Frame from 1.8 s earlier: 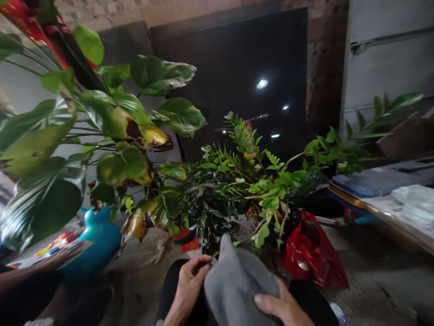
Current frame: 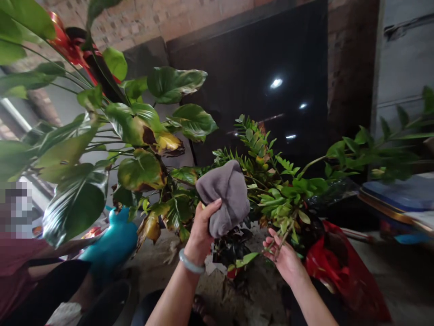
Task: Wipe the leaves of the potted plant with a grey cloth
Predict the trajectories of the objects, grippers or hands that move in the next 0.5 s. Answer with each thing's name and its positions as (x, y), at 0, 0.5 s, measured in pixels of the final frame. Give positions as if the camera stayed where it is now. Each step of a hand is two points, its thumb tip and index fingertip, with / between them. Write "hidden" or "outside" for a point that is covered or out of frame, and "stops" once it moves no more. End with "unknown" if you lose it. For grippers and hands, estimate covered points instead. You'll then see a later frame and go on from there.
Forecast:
left hand: (221, 203)/(218, 197) (225, 215)/(221, 210)

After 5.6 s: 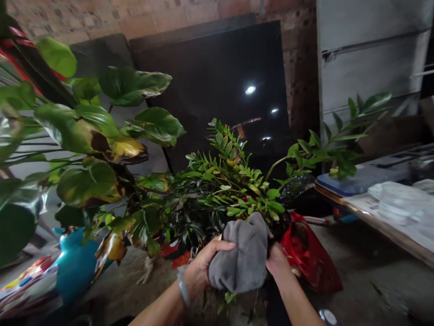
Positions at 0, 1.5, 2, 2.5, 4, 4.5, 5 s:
grey cloth: (241, 254) (225, 222) (211, 227) (181, 234) (194, 220) (210, 259) (212, 213)
left hand: (235, 239)/(236, 233) (220, 226)/(223, 226) (207, 230)/(210, 232) (175, 243)/(180, 240) (189, 225)/(191, 227) (201, 253)/(201, 253) (202, 210)/(205, 209)

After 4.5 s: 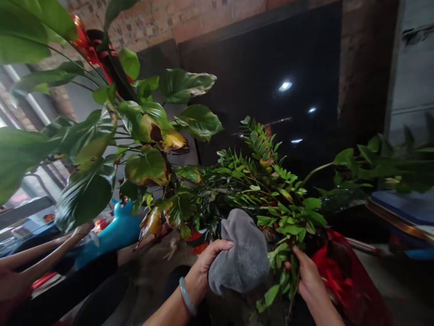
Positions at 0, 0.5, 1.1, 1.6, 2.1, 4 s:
grey cloth: (240, 254) (243, 209) (249, 207) (287, 183) (261, 196) (203, 236)
left hand: (231, 245)/(231, 245) (234, 205)/(237, 205) (239, 204)/(242, 203) (271, 183)/(273, 182) (251, 192)/(253, 191) (189, 228)/(197, 223)

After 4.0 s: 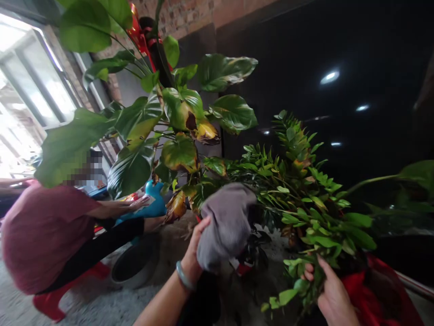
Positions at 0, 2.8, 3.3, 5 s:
grey cloth: (226, 226) (253, 202) (256, 209) (241, 207)
leafy plant branch: (312, 272) (293, 255) stops
left hand: (212, 216)/(221, 213) (242, 196)/(246, 193) (245, 207)/(249, 205) (230, 206)/(238, 206)
right hand: (313, 256)/(314, 258) (294, 243)/(289, 243) (293, 244)/(290, 243) (295, 245)/(292, 246)

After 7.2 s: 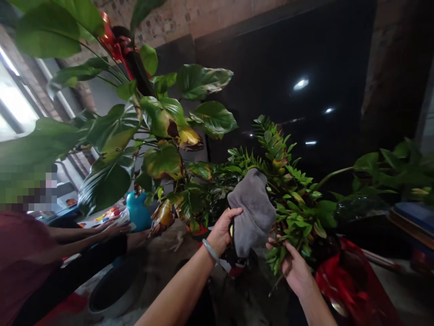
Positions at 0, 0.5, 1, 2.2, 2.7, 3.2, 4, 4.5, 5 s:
grey cloth: (252, 212) (252, 218) (249, 214) (214, 249) (215, 256) (245, 259) (245, 228) (264, 204) (262, 204)
left hand: (243, 215)/(244, 212) (244, 215)/(246, 214) (240, 207)/(243, 205) (201, 234)/(204, 230) (201, 266)/(198, 238) (233, 247)/(241, 240) (239, 222)/(243, 221) (255, 208)/(259, 208) (252, 206)/(256, 203)

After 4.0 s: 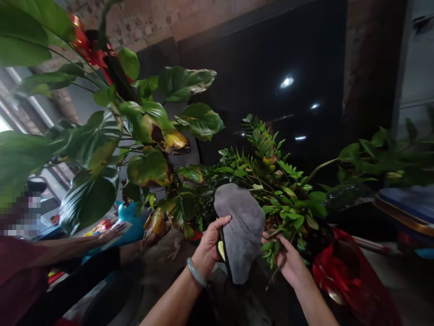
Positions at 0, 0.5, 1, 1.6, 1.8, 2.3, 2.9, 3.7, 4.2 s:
grey cloth: (239, 229) (257, 203) (255, 203) (250, 214) (248, 268) (273, 258) (230, 270) (225, 214) (193, 219)
leafy plant branch: (275, 246) (282, 249) (277, 249) (277, 250) (286, 241) (284, 247) (280, 254) (277, 255) (277, 256)
left hand: (234, 224)/(238, 223) (248, 208)/(252, 207) (246, 206)/(249, 203) (240, 219)/(244, 218) (235, 250)/(245, 247) (262, 231)/(269, 237) (227, 242)/(232, 248) (214, 212)/(219, 211) (182, 217)/(186, 214)
right hand: (275, 234)/(274, 234) (277, 237)/(276, 236) (276, 237)/(276, 236) (277, 239)/(275, 237) (276, 241)/(275, 240) (281, 244)/(281, 242) (277, 242)/(275, 241) stops

